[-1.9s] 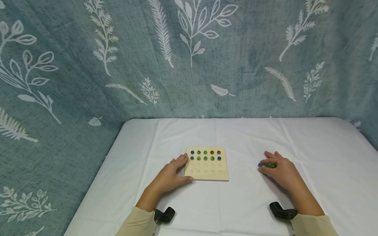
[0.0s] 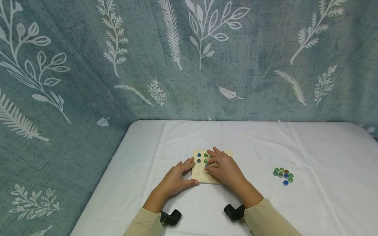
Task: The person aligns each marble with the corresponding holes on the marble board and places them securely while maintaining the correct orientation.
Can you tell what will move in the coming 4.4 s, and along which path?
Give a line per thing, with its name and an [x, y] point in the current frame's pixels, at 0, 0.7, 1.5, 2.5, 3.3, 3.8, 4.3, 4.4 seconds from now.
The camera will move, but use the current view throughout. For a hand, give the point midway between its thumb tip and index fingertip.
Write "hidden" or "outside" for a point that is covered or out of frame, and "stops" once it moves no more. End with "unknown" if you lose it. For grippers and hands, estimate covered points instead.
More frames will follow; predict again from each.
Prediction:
blue glass marble: [207, 165] [199, 166] stops
right hand: [210, 165] [202, 167] [202, 167] [275, 157] [280, 165] [279, 166] [280, 162] [280, 160]

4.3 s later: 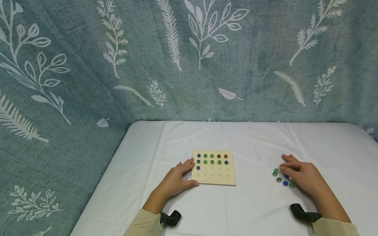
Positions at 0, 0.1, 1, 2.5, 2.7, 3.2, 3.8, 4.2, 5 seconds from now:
yellow-green glass marble: [281, 170] [282, 170] [219, 163] [197, 175] stops
right hand: [280, 163] [280, 161] [220, 162] [200, 175] [201, 175] [204, 173] [235, 160] [267, 158] [275, 169]

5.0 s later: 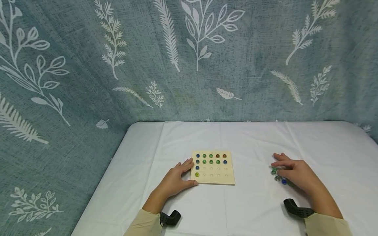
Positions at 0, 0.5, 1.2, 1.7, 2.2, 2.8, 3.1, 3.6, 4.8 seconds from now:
green glass marble: [275, 169] [275, 169] [274, 168] [275, 163] [243, 160] [211, 166] [206, 167] [204, 169] [202, 167]
right hand: [273, 165] [273, 166] [273, 165] [273, 159] [244, 159] [213, 165] [209, 167] [206, 169] [214, 162]

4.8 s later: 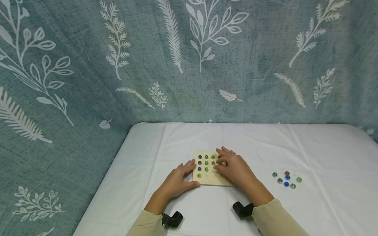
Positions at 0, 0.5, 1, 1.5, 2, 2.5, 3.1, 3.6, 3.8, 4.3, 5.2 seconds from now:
dark green glass marble: [275, 174] [275, 174] [275, 174] [275, 174] [275, 173] [275, 173] [274, 173] [270, 166] [254, 164] [214, 172] [206, 175]
right hand: [218, 164] [252, 156] [276, 163] [276, 167] [274, 169] [274, 171] [273, 171] [269, 163] [254, 162] [216, 171] [209, 175]

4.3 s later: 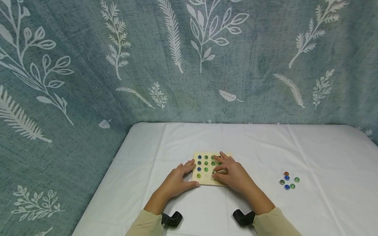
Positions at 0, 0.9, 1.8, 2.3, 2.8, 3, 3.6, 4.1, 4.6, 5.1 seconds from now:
dark green glass marble: [214, 172] [206, 176] stops
right hand: [216, 172] [208, 176] [217, 170] [250, 160] [281, 160] [285, 160] [288, 168] [287, 169] [285, 170] [283, 168]

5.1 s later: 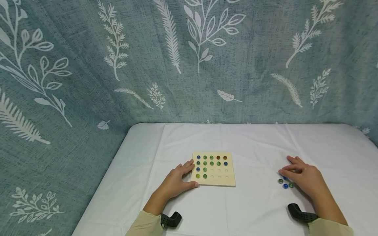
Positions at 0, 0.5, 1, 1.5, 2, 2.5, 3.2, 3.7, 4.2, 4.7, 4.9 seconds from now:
reddish-brown glass marble: [283, 171] [283, 171] [275, 162] [237, 162] [217, 166] [212, 168] stops
right hand: [281, 168] [282, 167] [273, 159] [239, 161] [218, 165] [214, 169] [214, 169] [226, 163] [261, 157] [291, 162] [292, 166]

